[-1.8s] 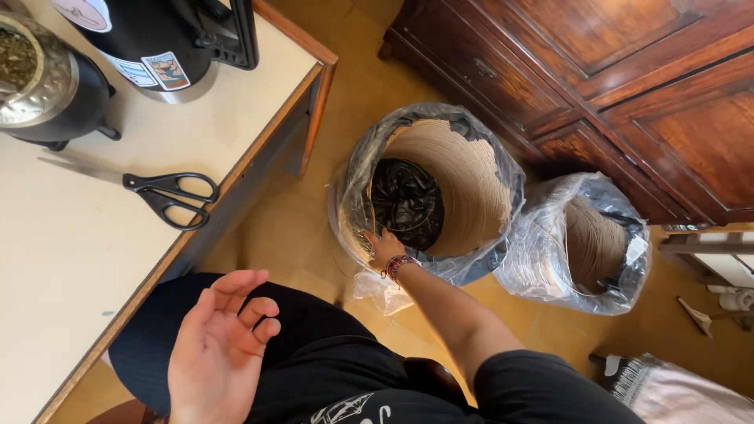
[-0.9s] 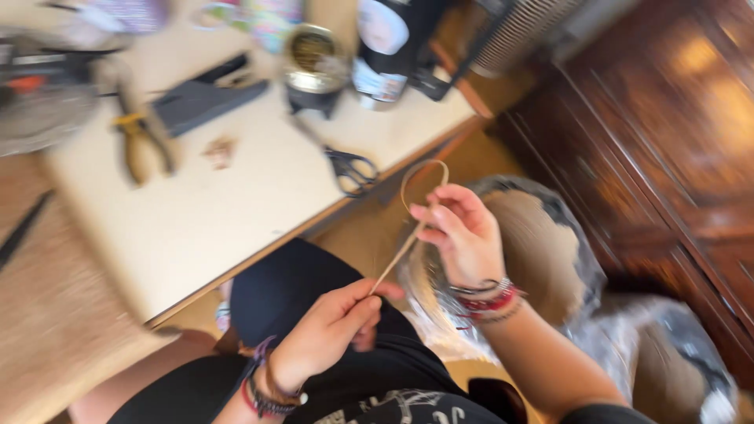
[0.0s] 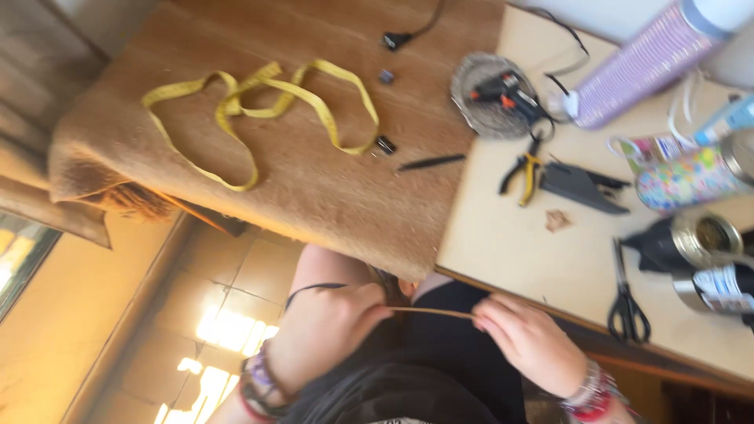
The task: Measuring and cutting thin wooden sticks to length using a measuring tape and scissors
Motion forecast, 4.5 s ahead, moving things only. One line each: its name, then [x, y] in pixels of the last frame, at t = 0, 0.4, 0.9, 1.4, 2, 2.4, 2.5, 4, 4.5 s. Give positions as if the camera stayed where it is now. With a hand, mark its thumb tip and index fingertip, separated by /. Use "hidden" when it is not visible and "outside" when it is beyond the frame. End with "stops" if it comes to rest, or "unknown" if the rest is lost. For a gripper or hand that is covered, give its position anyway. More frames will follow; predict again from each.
yellow measuring tape: [265, 97] [265, 97] [265, 97] [330, 182] [373, 259] [370, 202] [361, 265] [471, 385] [449, 375]
thin flexible wooden reed: [431, 311] [418, 270] [398, 224] [393, 248] [437, 275] [468, 262] [480, 271] [518, 367] [477, 359]
left hand: [388, 309]/[379, 307] [380, 256]/[376, 267] [299, 191]/[282, 175] [369, 249]/[386, 253] [321, 192]/[306, 182] [365, 235]/[352, 226] [409, 291]/[416, 291] [415, 371]/[412, 364] [433, 391]/[438, 361]
right hand: [477, 322]/[479, 322] [456, 281]/[456, 296] [415, 226]/[408, 237] [394, 239]/[386, 253] [453, 279]/[461, 297] [489, 266]/[481, 288] [501, 273]/[486, 295] [547, 391]/[550, 418] [500, 386]/[497, 410]

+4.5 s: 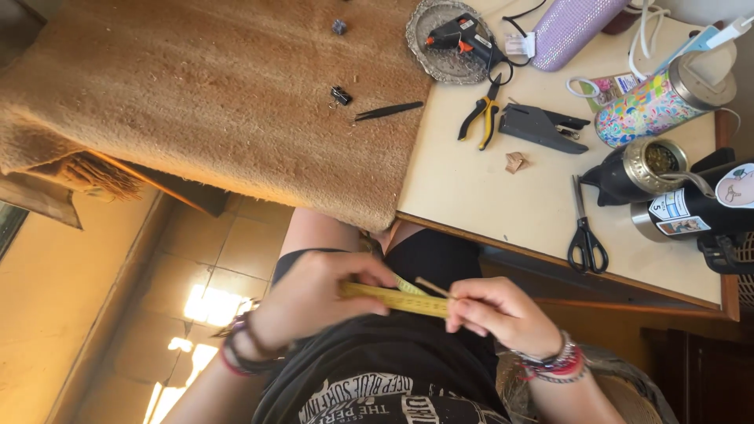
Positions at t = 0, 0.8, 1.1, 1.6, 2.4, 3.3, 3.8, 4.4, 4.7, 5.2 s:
yellow measuring tape: [406, 302] [422, 293] [421, 289] [386, 260] [398, 293] [411, 301] [395, 307] [415, 306] [404, 306] [400, 316]
thin flexible wooden reed: [436, 289] [418, 291] [417, 285] [386, 254] [398, 287] [411, 294] [373, 311] [414, 302] [404, 299] [400, 305]
left hand: [387, 313]/[392, 287] [418, 303]/[415, 279] [410, 289]/[409, 273] [269, 214]/[261, 204] [328, 278]/[326, 283] [357, 294]/[344, 298] [304, 300]/[315, 286] [348, 303]/[344, 312] [313, 299]/[313, 311] [338, 303]/[327, 310]
right hand: [453, 306]/[452, 330] [435, 314]/[430, 326] [433, 307]/[426, 321] [499, 297]/[485, 311] [467, 307]/[460, 316] [471, 305]/[459, 302] [477, 318]/[473, 324] [487, 304]/[477, 306] [496, 307]/[488, 308] [453, 344]/[431, 299]

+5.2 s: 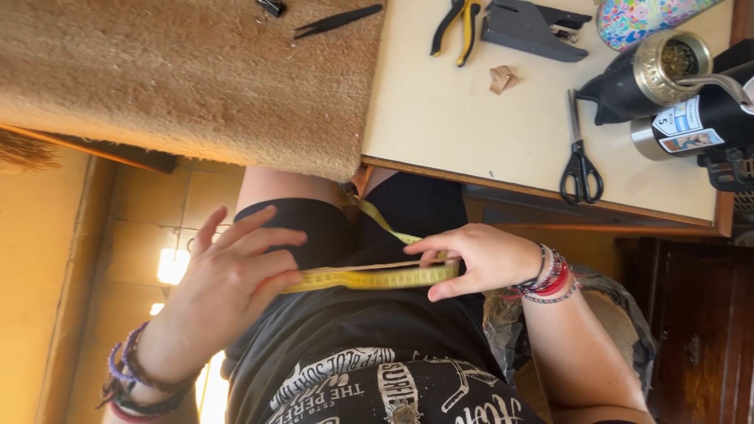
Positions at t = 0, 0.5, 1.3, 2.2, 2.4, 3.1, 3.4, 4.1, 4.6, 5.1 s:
yellow measuring tape: [371, 279] [371, 278] [367, 286] [378, 267] [366, 260] [277, 253] [285, 249] stops
thin flexible wooden reed: [371, 266] [370, 269] [367, 278] [381, 258] [368, 251] [384, 250] [378, 235] [382, 256] [379, 241] [361, 219]
left hand: [297, 276]/[286, 284] [332, 275]/[316, 281] [351, 281]/[337, 284] [292, 269]/[285, 276] [288, 265]/[274, 282] [383, 260]/[377, 268] [367, 239]/[389, 254] [380, 253]/[397, 247] [334, 214]/[285, 165] [219, 222]/[183, 244]
right hand: [433, 300]/[407, 252] [403, 268]/[389, 265] [383, 288]/[362, 274] [458, 253]/[456, 257] [441, 247]/[437, 246] [393, 250]/[387, 254] [392, 243]/[383, 267] [391, 266]/[378, 275] [450, 255]/[438, 265] [519, 238]/[511, 252]

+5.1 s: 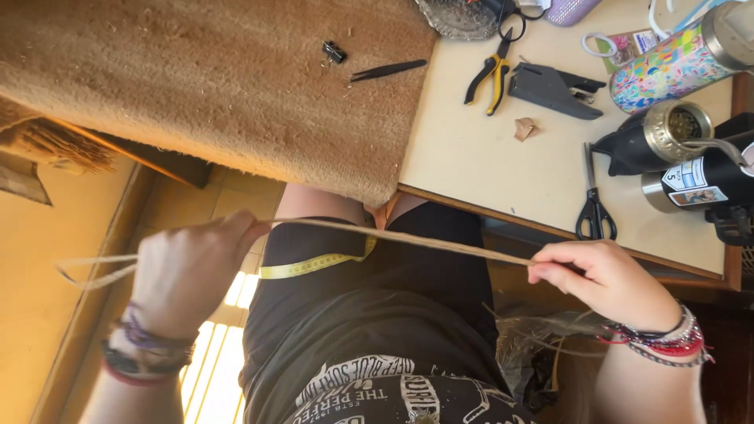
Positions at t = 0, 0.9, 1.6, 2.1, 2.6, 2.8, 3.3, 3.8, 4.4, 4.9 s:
yellow measuring tape: [316, 264] [316, 264] [316, 264] [316, 264] [316, 264] [320, 264] [349, 269] [398, 270] [411, 271] [425, 256]
thin flexible wooden reed: [395, 237] [300, 276] [330, 249] [294, 246] [288, 231] [285, 228] [316, 209] [355, 205] [362, 223] [372, 210]
left hand: [268, 228]/[234, 245] [414, 298]/[400, 243] [278, 264]/[265, 280] [245, 267]/[241, 277] [258, 250]/[236, 202] [296, 272]/[293, 277] [286, 277]/[283, 287] [331, 274]/[340, 277] [374, 284]/[384, 284] [393, 269]/[390, 266]
right hand: [539, 268]/[530, 281] [410, 284]/[411, 286] [386, 247]/[373, 244] [349, 237]/[338, 235] [333, 229]/[331, 232] [342, 228]/[341, 233] [402, 227]/[397, 229] [451, 230]/[442, 234] [463, 247]/[450, 247] [468, 242]/[473, 252]

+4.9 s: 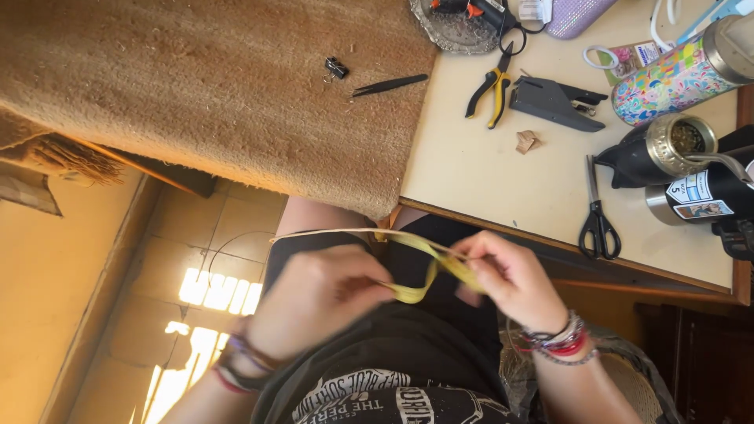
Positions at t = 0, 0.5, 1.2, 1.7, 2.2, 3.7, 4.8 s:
yellow measuring tape: [424, 277] [387, 254] [394, 251] [386, 254] [379, 269] [358, 280] [356, 294]
thin flexible wooden reed: [371, 230] [366, 249] [357, 263] [386, 249] [373, 292] [359, 270] [351, 285]
left hand: [391, 293]/[388, 289] [433, 291]/[425, 288] [418, 284]/[422, 294] [296, 219]/[300, 236] [328, 253]/[314, 248] [276, 263]/[271, 273] [343, 293]/[341, 298]
right hand: [467, 263]/[472, 272] [431, 279]/[423, 281] [425, 284]/[414, 264] [482, 277]/[467, 274] [430, 290]/[421, 291] [433, 280]/[429, 283] [362, 283]/[355, 283]

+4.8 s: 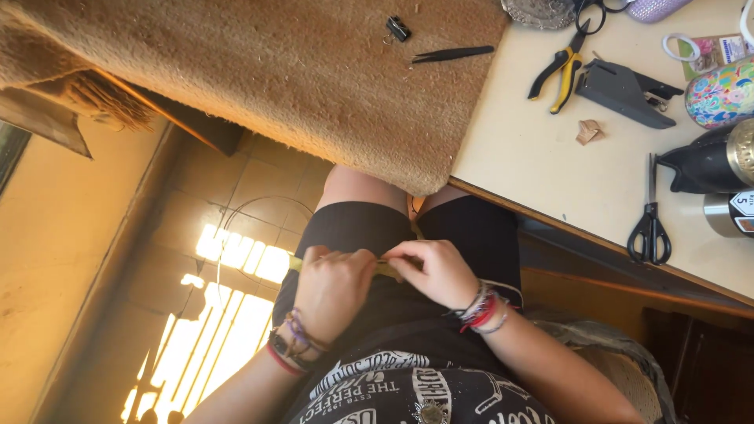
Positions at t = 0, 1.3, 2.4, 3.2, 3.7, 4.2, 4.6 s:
black-handled scissors: [650, 213] [647, 228] [400, 257] [454, 143] [463, 143] stops
yellow measuring tape: [384, 270] hidden [305, 260] stops
thin flexible wooden reed: [382, 260] [558, 203] [400, 225] [457, 225] [462, 206] [446, 236] [419, 218]
left hand: [373, 267]/[370, 272] [520, 197]/[518, 203] [367, 244]/[368, 276] [416, 230]/[412, 258] [441, 210]/[449, 224] [451, 230]/[460, 231] [292, 152]/[311, 154]
right hand: [393, 259]/[386, 259] [629, 263]/[654, 230] [398, 303]/[397, 281] [483, 157]/[479, 148] [456, 236]/[428, 231] [456, 263]/[426, 279] [527, 263]/[511, 273]

